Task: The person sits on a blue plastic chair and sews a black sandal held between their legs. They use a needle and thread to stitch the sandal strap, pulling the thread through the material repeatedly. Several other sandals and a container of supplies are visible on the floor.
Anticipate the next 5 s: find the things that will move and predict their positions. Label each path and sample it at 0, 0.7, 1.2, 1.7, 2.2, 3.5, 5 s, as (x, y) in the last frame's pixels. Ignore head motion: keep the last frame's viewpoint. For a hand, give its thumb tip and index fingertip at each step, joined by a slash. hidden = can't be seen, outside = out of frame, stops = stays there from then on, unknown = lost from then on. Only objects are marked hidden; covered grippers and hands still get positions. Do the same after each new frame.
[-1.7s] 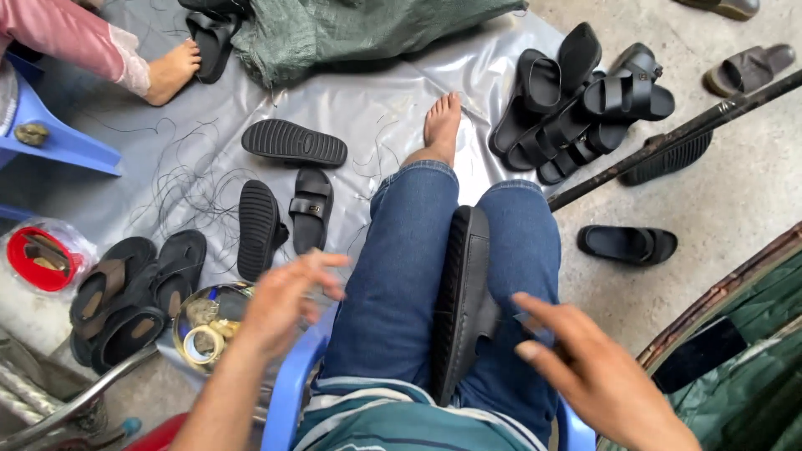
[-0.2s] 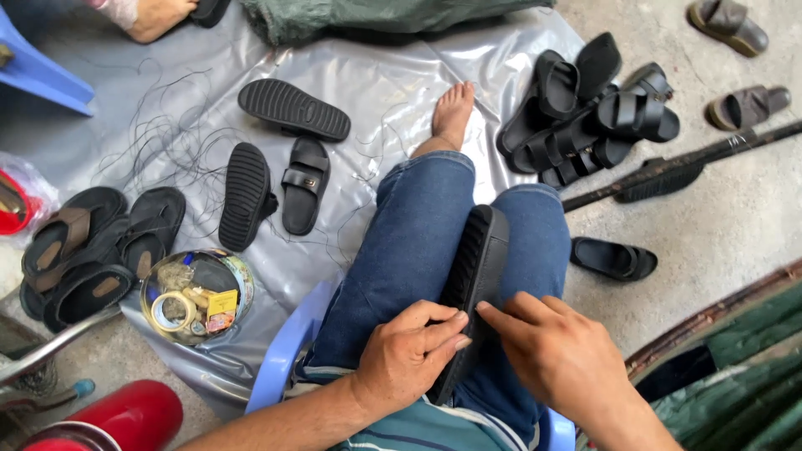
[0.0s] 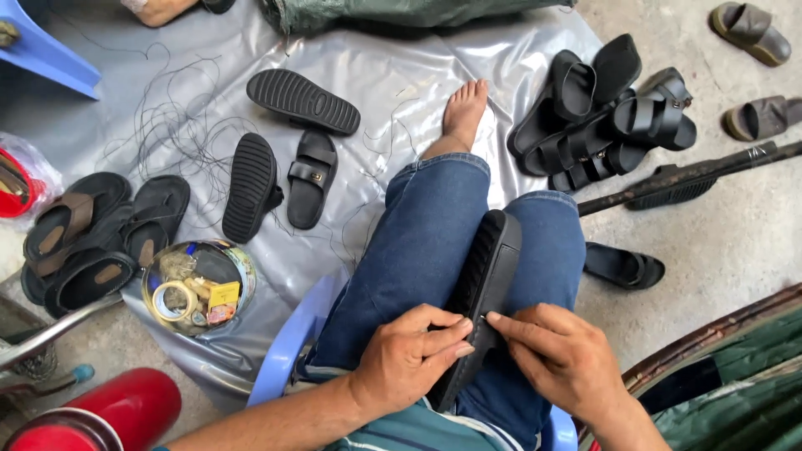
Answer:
stitching awl with brown handle: (493, 321) (494, 320) (494, 315) (499, 326) (497, 322) hidden (534, 350)
left hand: (468, 349)/(474, 325) (441, 336)/(438, 341) (464, 324)/(477, 301) (465, 341)/(467, 311) (472, 338)/(466, 327) (460, 331)/(502, 303) (483, 315)/(483, 318)
right hand: (514, 334)/(491, 316) (509, 343)/(495, 313) (504, 343)/(494, 311) (530, 355)/(502, 320) (524, 351)/(496, 314) (525, 372)/(498, 316) (504, 339)/(494, 346)

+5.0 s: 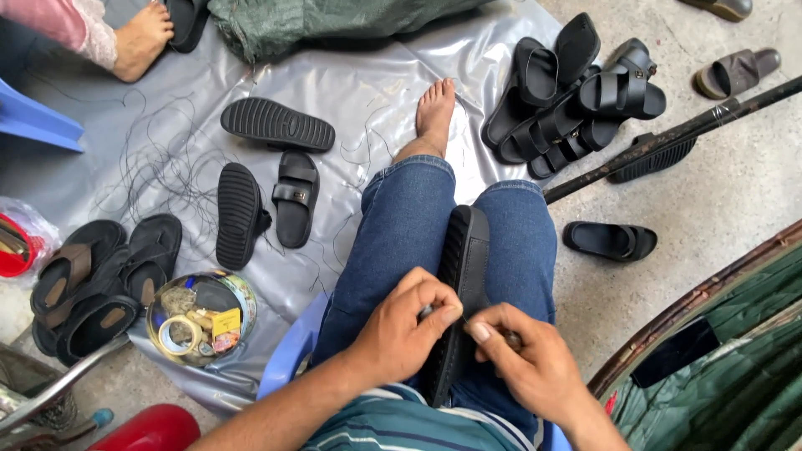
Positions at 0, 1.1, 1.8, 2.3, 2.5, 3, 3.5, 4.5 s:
stitching awl with brown handle: (508, 336) (504, 316) (522, 340) (474, 305) (472, 303) (468, 304) (465, 304) (463, 299)
left hand: (453, 309)/(454, 312) (428, 359)/(443, 370) (406, 319)/(426, 310) (455, 335)/(447, 304) (455, 331)/(449, 307) (456, 331)/(450, 307) (451, 331)/(450, 311) (441, 312)/(441, 284)
right hand: (478, 329)/(472, 337) (481, 306)/(484, 299) (501, 363)/(500, 311) (508, 327)/(470, 298) (509, 325)/(470, 295) (503, 334)/(474, 297) (489, 315)/(468, 305) (476, 320)/(469, 292)

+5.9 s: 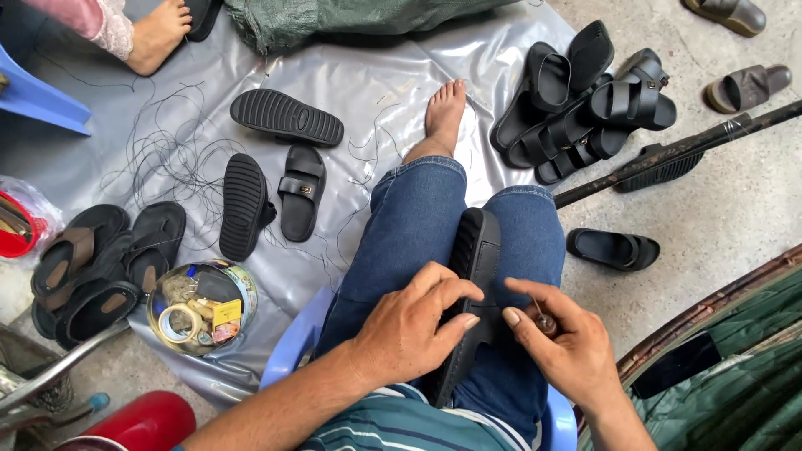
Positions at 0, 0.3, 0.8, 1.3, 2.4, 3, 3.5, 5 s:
stitching awl with brown handle: (544, 321) (528, 323) (529, 315) (532, 311) (528, 303) (515, 311) (514, 340) (510, 333)
left hand: (470, 322)/(478, 296) (476, 314)/(483, 306) (471, 306)/(476, 305) (474, 308)/(480, 303) (482, 320)/(480, 306) (472, 311)/(476, 299) (453, 315)/(456, 314) (466, 314)/(468, 308)
right hand: (509, 315)/(506, 286) (490, 318)/(492, 316) (491, 309)/(489, 307) (502, 306)/(506, 317) (492, 306)/(496, 267) (483, 312)/(488, 318) (481, 338)/(476, 336) (479, 328)/(472, 307)

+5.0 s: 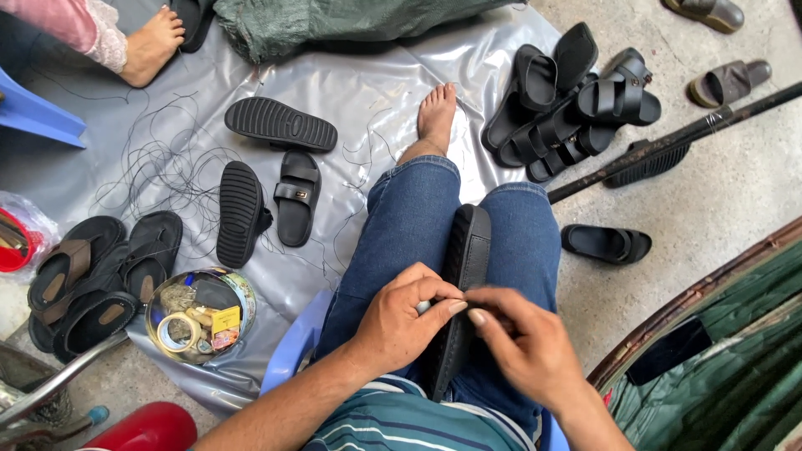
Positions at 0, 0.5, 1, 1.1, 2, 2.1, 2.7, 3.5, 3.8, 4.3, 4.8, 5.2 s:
stitching awl with brown handle: (504, 322) (476, 328) (520, 318) (513, 311) hidden hidden (474, 299) (470, 295) (469, 293) (471, 295) (466, 295) (495, 304)
left hand: (460, 305)/(463, 300) (453, 332)/(457, 321) (424, 313)/(435, 285) (418, 314)/(428, 299) (426, 316)/(456, 293) (424, 314)/(436, 291) (458, 322)/(450, 299) (454, 322)/(453, 300) (457, 323)/(457, 300) (404, 315)/(412, 310) (439, 299)/(445, 282) (450, 317)/(473, 284)
right hand: (474, 318)/(466, 299) (478, 332)/(479, 328) (500, 318)/(500, 302) (497, 305)/(501, 303) (498, 322)/(484, 306) (491, 336)/(483, 308) (507, 322)/(471, 291) (495, 312)/(467, 289) (494, 302)/(468, 288) (492, 314)/(471, 292) (483, 319)/(469, 292) (569, 331)/(533, 285)

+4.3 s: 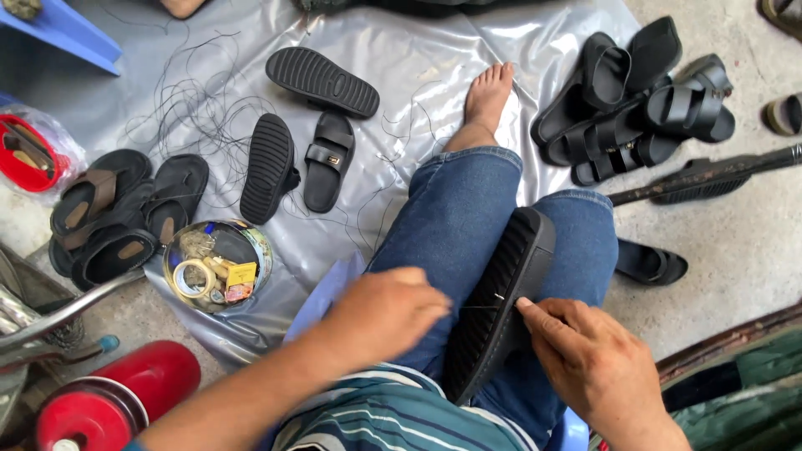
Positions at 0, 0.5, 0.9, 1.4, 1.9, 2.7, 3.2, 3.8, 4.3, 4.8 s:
stitching awl with brown handle: (518, 304) (514, 303) (544, 319) (584, 340) (524, 332) (563, 304) (577, 306) (523, 301) (520, 299) (517, 297)
left hand: (442, 313)/(451, 308) (483, 303)/(493, 285) (495, 325)/(524, 294) (520, 314)/(527, 310) (500, 333)/(506, 327) (486, 378)/(480, 402) (470, 311)/(502, 284) (502, 330)/(497, 297) (501, 324)/(498, 295) (500, 325)/(502, 301)
right hand: (537, 328)/(520, 301) (528, 332)/(519, 302) (615, 359)/(584, 303) (553, 348)/(563, 276) (523, 333)/(532, 324) (543, 293)/(538, 284) (549, 299)/(535, 286) (556, 330)/(523, 294) (555, 333)/(522, 292) (545, 320)/(519, 292)

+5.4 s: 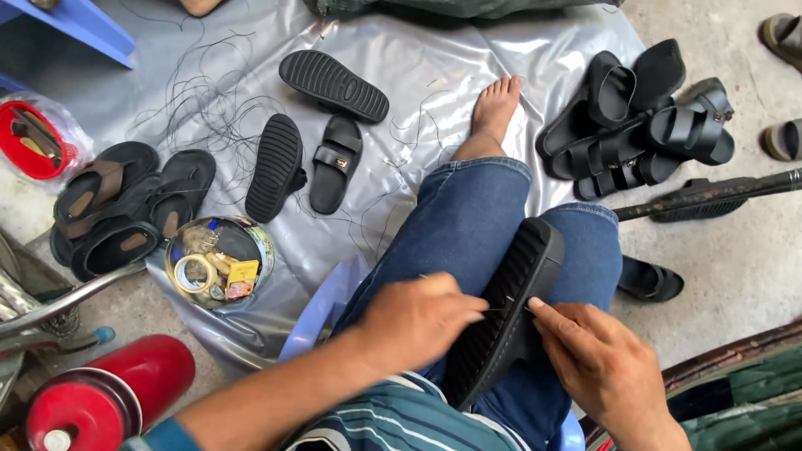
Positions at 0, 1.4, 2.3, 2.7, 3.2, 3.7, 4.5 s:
stitching awl with brown handle: (526, 308) hidden (552, 326) (745, 338) (578, 313) (585, 327) (532, 299)
left hand: (477, 316)/(484, 306) (484, 314)/(541, 291) (516, 331)/(518, 325) (499, 336)/(506, 328) (493, 412)/(511, 423) (466, 313)/(508, 285) (511, 321)/(508, 294)
right hand: (546, 328)/(533, 300) (547, 351)/(528, 299) (538, 333)/(541, 312) (707, 304)/(719, 289) (549, 300)/(547, 292) (556, 314)/(546, 304) (565, 332)/(535, 295)

